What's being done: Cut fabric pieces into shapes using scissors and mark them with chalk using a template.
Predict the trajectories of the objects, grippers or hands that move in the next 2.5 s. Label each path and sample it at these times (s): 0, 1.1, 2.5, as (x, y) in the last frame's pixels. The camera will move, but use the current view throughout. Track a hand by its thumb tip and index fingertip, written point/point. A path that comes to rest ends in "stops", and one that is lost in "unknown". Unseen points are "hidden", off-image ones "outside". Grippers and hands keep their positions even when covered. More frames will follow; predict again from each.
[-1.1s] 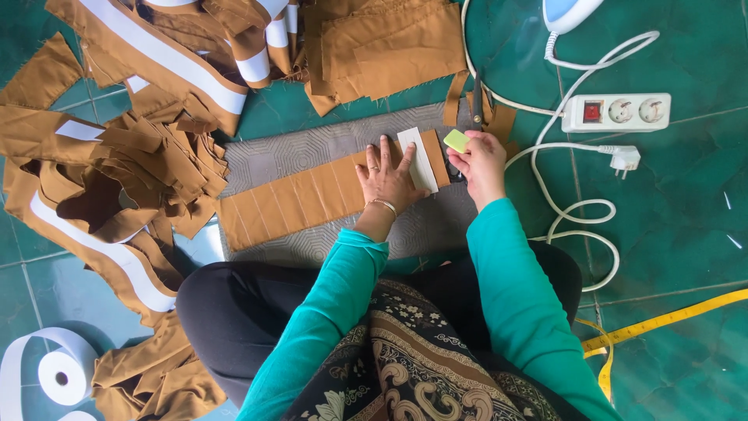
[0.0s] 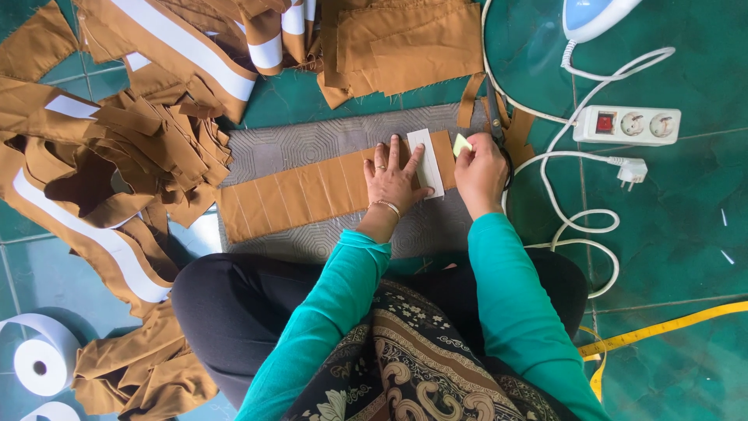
yellow-green tailor's chalk: (462, 145) (450, 202) (468, 229)
white rectangular template: (427, 163) (425, 169) (446, 141)
black-handled scissors: (496, 129) (496, 129) (494, 192)
brown fabric strip with chalk lines: (330, 189) (330, 189) (348, 180)
left hand: (432, 193)/(421, 147) (428, 202)/(419, 154) (262, 218)/(235, 226)
right hand: (467, 150)/(470, 145) (452, 205)/(450, 200) (476, 185)/(491, 187)

